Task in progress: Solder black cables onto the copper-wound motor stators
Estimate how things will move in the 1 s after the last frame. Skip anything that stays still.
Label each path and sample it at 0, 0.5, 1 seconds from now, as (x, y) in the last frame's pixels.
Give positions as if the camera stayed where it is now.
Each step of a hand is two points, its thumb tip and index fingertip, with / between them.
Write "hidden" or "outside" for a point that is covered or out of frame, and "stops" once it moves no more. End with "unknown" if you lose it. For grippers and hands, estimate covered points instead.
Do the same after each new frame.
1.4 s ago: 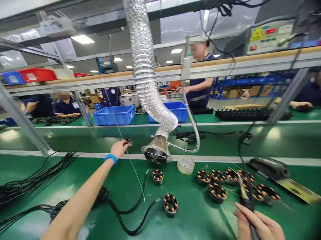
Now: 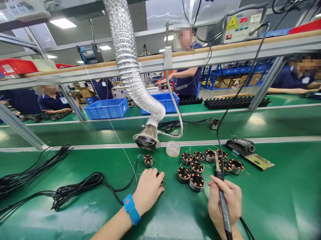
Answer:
soldering iron: (222, 193) (221, 189) (214, 182)
copper-wound stator: (159, 179) (152, 167) (126, 139)
copper-wound stator: (148, 161) (148, 159) (124, 136)
coiled black cable: (79, 188) (79, 188) (93, 186)
left hand: (164, 189)/(164, 177) (154, 175)/(152, 164) (130, 140)/(126, 138)
right hand: (211, 183)/(212, 177) (210, 181)/(211, 175) (207, 181)/(206, 174)

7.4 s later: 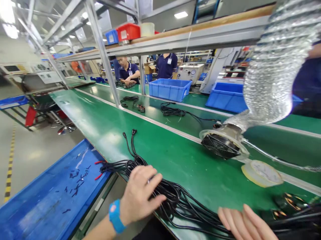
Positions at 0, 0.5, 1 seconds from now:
bundle of black cables: (168, 197) (184, 194) (191, 191)
left hand: (163, 195)/(162, 175) (164, 187)/(168, 166) (175, 176)/(178, 168)

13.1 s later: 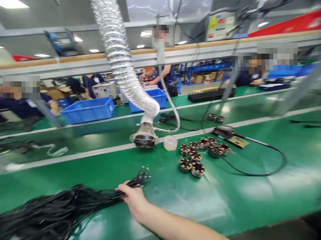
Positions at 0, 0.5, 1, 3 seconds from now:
bundle of black cables: (63, 210) (66, 210) (67, 211) (73, 208)
right hand: (119, 186)/(125, 185) (116, 186)/(119, 184) (127, 198)/(125, 203) (194, 182)/(189, 182)

